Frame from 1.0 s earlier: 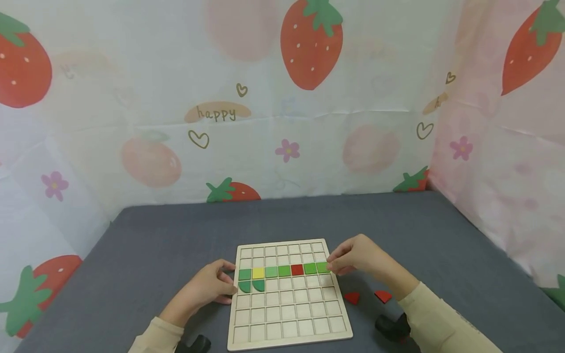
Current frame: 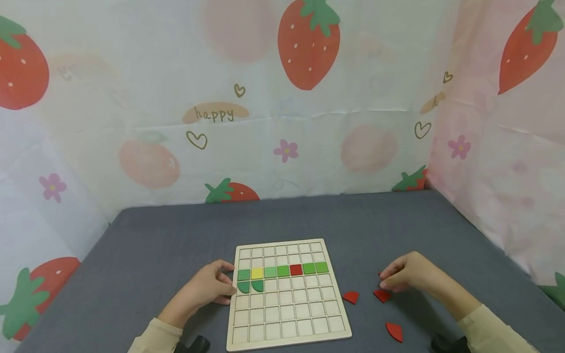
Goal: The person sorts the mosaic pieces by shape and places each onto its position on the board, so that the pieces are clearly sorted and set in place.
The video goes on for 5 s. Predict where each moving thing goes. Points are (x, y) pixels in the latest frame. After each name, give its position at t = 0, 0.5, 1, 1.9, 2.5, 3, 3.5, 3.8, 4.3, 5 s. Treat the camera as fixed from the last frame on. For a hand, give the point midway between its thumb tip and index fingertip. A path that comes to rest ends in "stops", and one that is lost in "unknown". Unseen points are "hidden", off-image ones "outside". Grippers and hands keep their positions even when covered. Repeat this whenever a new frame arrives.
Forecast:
red quarter-circle mosaic piece: (382, 295) (382, 295) (380, 297) (368, 296) (332, 285) (306, 279) (283, 279) (275, 281) (271, 284) (272, 284)
right hand: (371, 276) (375, 285) (372, 288) (354, 284) (320, 274) (300, 268) (279, 270) (272, 271) stops

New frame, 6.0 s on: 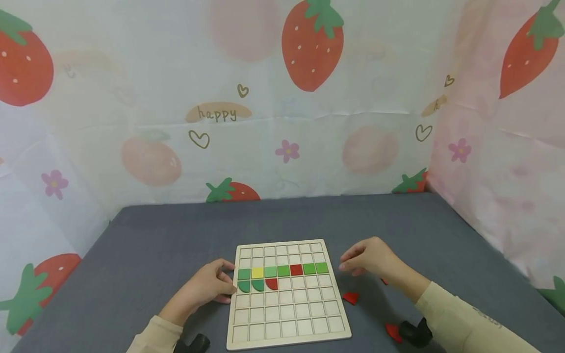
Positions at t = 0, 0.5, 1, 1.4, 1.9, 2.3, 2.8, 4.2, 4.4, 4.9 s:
red quarter-circle mosaic piece: (385, 281) (385, 281) (385, 281) (385, 278) (383, 277) (377, 274) (366, 265) (320, 267) (312, 268) (298, 273)
right hand: (333, 259) (363, 260) (377, 263) (375, 269) (374, 272) (365, 266) (356, 259) (315, 256) (308, 258) (293, 263)

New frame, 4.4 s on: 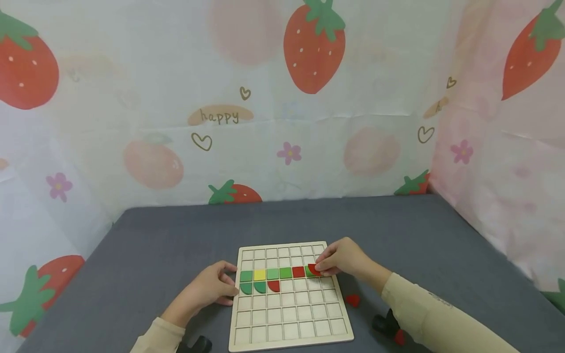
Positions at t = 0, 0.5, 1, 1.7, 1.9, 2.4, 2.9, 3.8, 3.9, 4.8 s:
red quarter-circle mosaic piece: (314, 270) (300, 275) (289, 281) stops
right hand: (310, 260) (296, 265) (287, 270) (286, 273) (286, 275) (287, 273) (320, 264) (348, 285) (348, 287) (350, 293)

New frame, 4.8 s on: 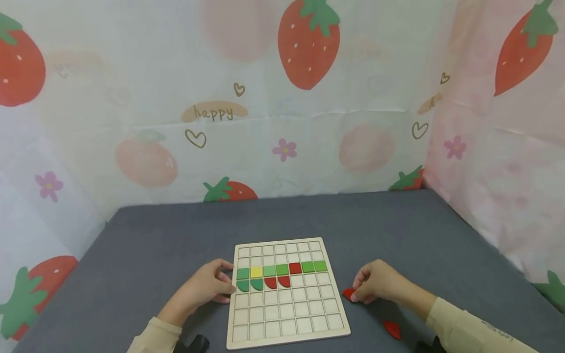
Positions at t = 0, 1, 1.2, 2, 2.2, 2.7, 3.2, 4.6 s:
red quarter-circle mosaic piece: (350, 294) (342, 277) (335, 276) (304, 273) (300, 277) stops
right hand: (346, 289) (332, 266) (326, 264) (301, 263) (295, 265) (294, 269) (294, 271) (379, 301)

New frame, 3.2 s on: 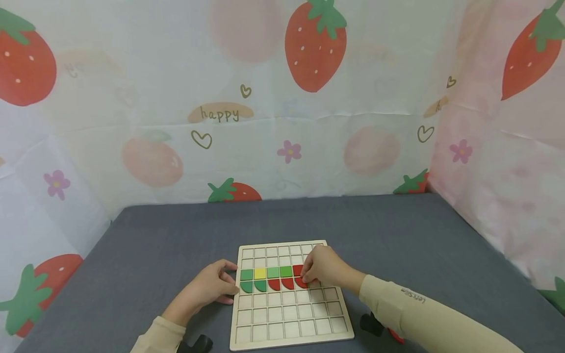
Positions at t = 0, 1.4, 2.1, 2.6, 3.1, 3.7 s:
red quarter-circle mosaic piece: (396, 336) (396, 336) (395, 333) (385, 330) (350, 294) (323, 280)
right hand: (297, 273) (383, 305) (388, 323) (379, 317) (344, 283) (317, 269)

